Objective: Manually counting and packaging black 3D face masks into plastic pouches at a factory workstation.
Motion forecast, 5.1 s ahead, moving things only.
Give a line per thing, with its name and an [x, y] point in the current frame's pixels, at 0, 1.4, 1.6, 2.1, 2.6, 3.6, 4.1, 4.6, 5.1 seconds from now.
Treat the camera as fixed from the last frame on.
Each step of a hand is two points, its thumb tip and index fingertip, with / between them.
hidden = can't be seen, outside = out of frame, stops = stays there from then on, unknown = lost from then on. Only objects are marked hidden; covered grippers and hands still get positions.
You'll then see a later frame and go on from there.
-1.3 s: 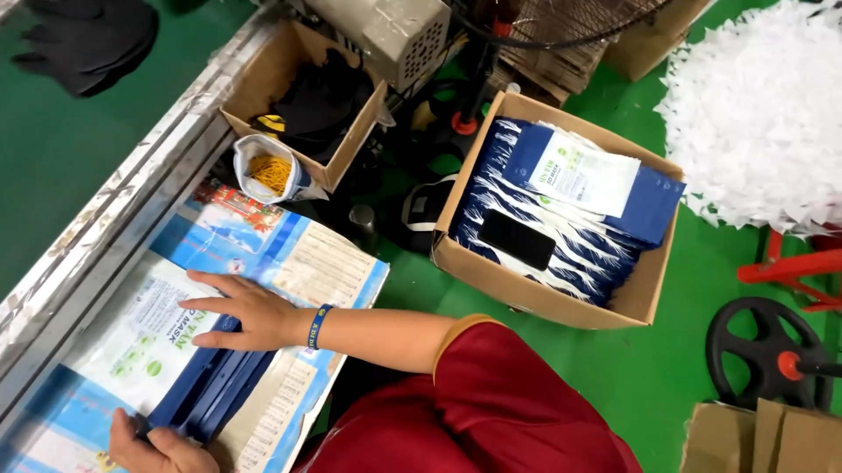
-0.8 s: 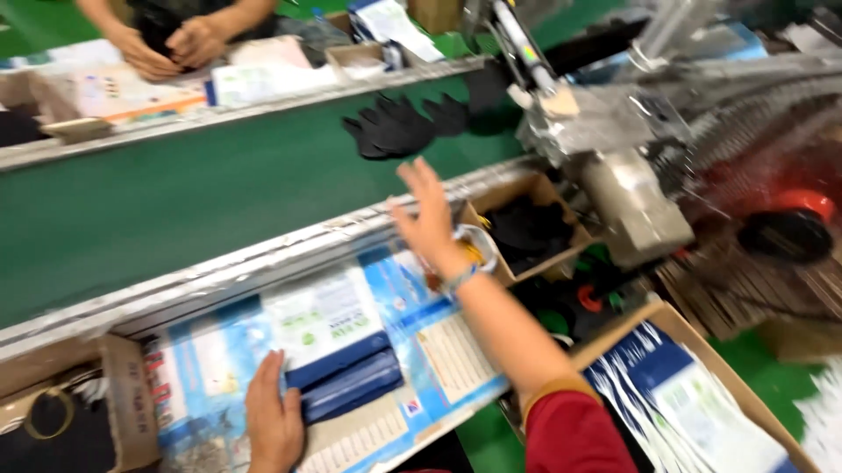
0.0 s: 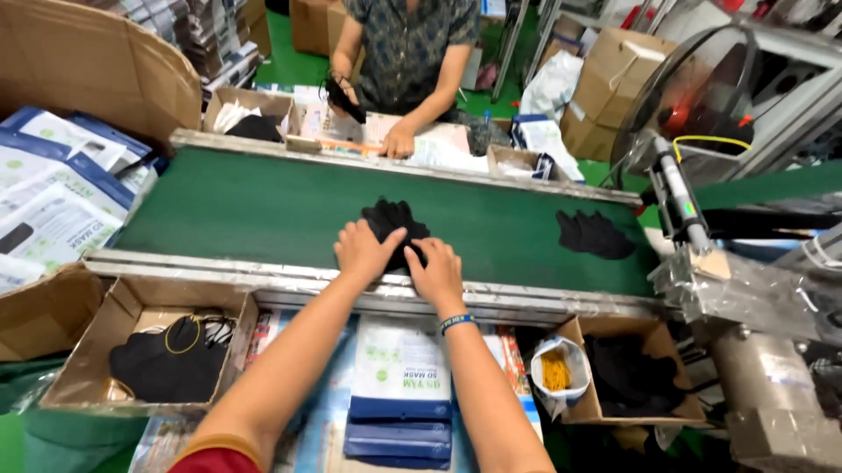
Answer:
bundle of black masks: [395, 230] [385, 413] [396, 427] outside outside [380, 359] hidden hidden hidden
white and blue plastic pouch: [400, 368] [400, 368] [400, 368] [400, 368] [416, 360] [440, 389] outside outside outside
left hand: [398, 233]/[362, 228] outside/[297, 434] outside outside/[354, 469] outside/[414, 459] [384, 394]/[388, 383] outside outside/[374, 459] outside
right hand: [406, 249]/[413, 240] [376, 448]/[371, 426] outside/[366, 457] [432, 419]/[424, 405] [421, 395]/[413, 378] [377, 426]/[380, 380] outside [411, 463]/[408, 465] [471, 452]/[466, 441]

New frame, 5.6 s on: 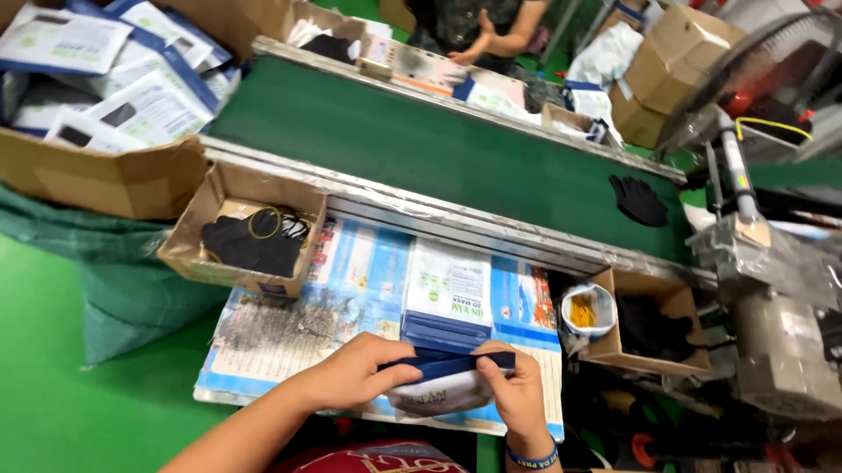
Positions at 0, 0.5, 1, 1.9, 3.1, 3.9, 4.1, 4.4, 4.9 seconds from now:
bundle of black masks: hidden hidden hidden [645, 168] [645, 168] [645, 168] [571, 139] [485, 143] [503, 143]
white and blue plastic pouch: [443, 382] [365, 235] [141, 47] stops
left hand: [415, 379]/[413, 376] [307, 266]/[312, 273] [370, 337]/[361, 306] [377, 347]/[373, 317] [376, 347]/[372, 317] [367, 348]/[365, 323] [367, 340]/[365, 321] [422, 221]/[410, 202] [457, 171]/[433, 143]
right hand: [481, 361]/[478, 360] [544, 333]/[528, 329] [486, 340]/[499, 325] [470, 345]/[489, 327] [467, 348]/[486, 331] [588, 200]/[614, 195] [523, 191]/[542, 183] [452, 192]/[471, 175] [468, 184]/[479, 168]

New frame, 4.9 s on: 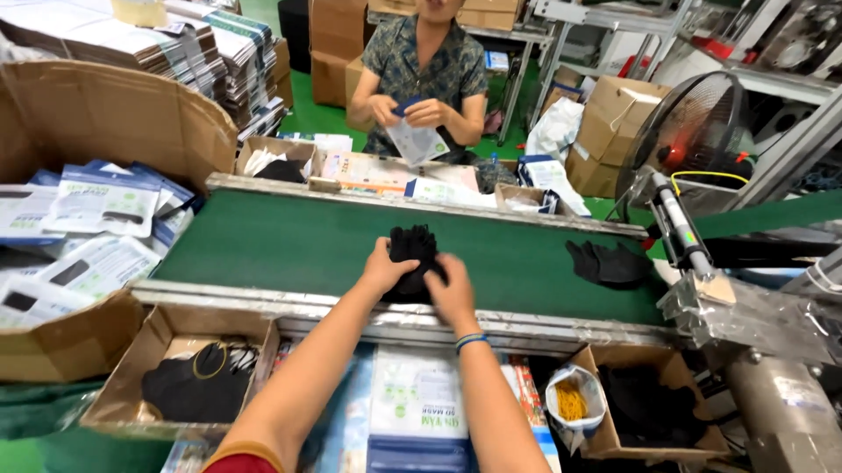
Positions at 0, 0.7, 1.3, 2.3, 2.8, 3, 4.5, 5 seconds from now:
bundle of black masks: [412, 260] outside outside outside outside outside outside hidden
white and blue plastic pouch: [418, 394] [418, 394] [418, 394] [418, 394] [415, 397] [416, 397] outside outside
left hand: [416, 266]/[390, 242] outside/[322, 434] outside/[327, 440] outside outside outside outside outside
right hand: [428, 278]/[438, 259] outside/[326, 451] outside [438, 444]/[438, 436] [431, 442]/[423, 424] [409, 441]/[396, 427] outside outside

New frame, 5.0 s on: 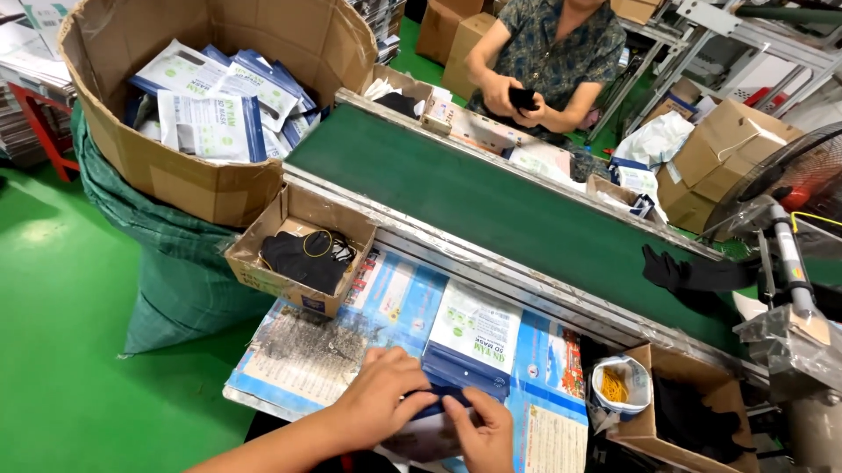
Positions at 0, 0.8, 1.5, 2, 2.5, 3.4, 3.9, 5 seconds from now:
bundle of black masks: hidden hidden hidden hidden hidden [675, 233] [675, 233] [603, 221]
white and blue plastic pouch: [434, 423] [447, 436] [470, 457] [454, 388] [198, 78] stops
left hand: [431, 407]/[423, 395] [441, 423]/[441, 403] [448, 444]/[431, 434] [398, 346]/[405, 348] [427, 342]/[415, 309] [433, 358]/[432, 323] [432, 357]/[432, 323] [417, 350]/[418, 321]
right hand: [448, 406]/[448, 403] [469, 425]/[469, 418] [501, 449]/[500, 440] [616, 418]/[605, 413] [510, 366]/[524, 355] [482, 387]/[510, 370] [481, 387]/[510, 370] [594, 254]/[611, 253]

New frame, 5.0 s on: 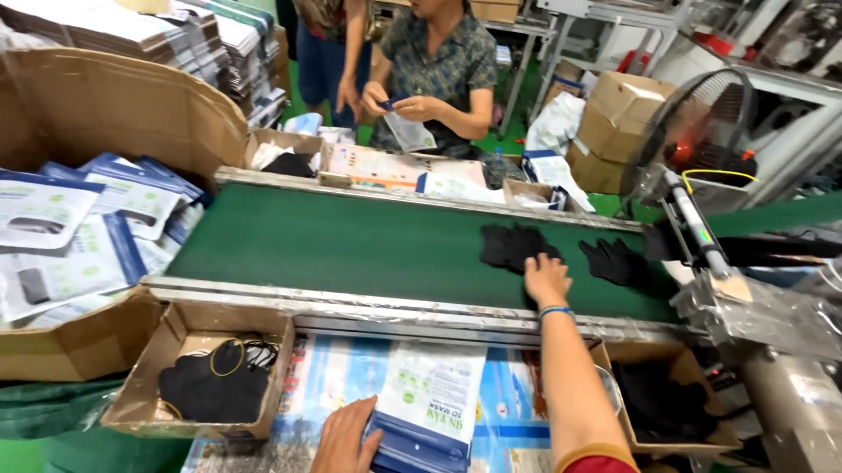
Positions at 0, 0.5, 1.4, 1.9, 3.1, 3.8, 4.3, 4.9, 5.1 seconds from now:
bundle of black masks: [516, 247] [422, 285] outside outside outside outside outside outside outside
white and blue plastic pouch: [430, 390] [430, 390] [430, 390] [430, 390] [430, 390] [433, 384] [456, 414] outside outside
left hand: [377, 433]/[370, 399] [395, 305]/[370, 288] [353, 467]/[361, 388] outside/[333, 439] outside outside/[414, 472] [385, 432]/[388, 410] [390, 452]/[402, 422] [385, 458]/[410, 418]
right hand: [527, 262]/[543, 255] [420, 289]/[437, 270] outside/[391, 400] outside/[362, 434] [435, 456]/[434, 440] [431, 408]/[419, 398] [412, 439]/[411, 407] [439, 426]/[428, 413] [442, 423]/[434, 411]

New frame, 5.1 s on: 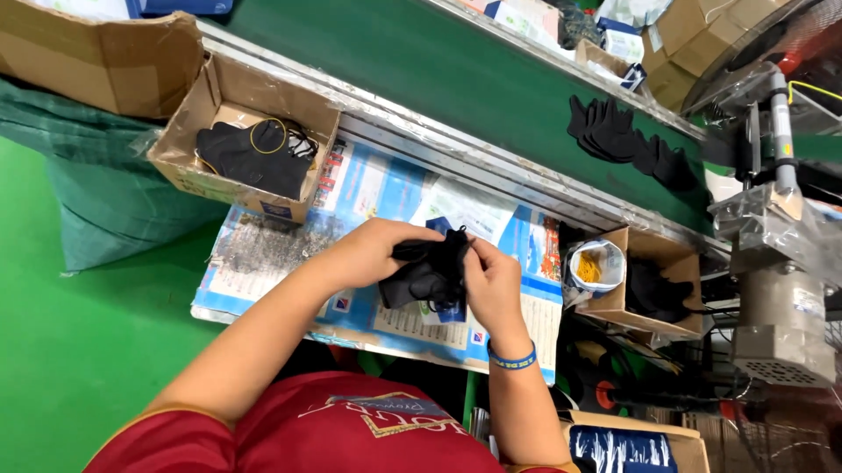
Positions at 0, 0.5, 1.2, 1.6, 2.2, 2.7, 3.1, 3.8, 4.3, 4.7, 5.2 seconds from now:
bundle of black masks: [426, 271] [393, 251] hidden hidden hidden hidden hidden hidden hidden hidden hidden
bundle of black masks: [603, 129] [603, 129] [603, 129] [603, 129] [603, 129] [603, 129] [594, 127] [471, 73] [390, 267] [375, 315] [329, 343]
white and blue plastic pouch: [447, 307] [462, 251] [419, 333] [440, 317] [456, 313] hidden hidden hidden hidden hidden hidden
left hand: [407, 265]/[438, 237] [409, 263]/[420, 255] [405, 327]/[413, 296] [422, 324]/[404, 318] [421, 297]/[405, 295] [307, 247]/[301, 223] [314, 250]/[312, 227] [461, 105]/[433, 61] [357, 301]/[371, 244] [358, 308]/[368, 272] [334, 328]/[356, 317]
right hand: [465, 250]/[458, 240] [410, 276]/[413, 243] [423, 333]/[423, 320] [460, 311]/[468, 300] unknown

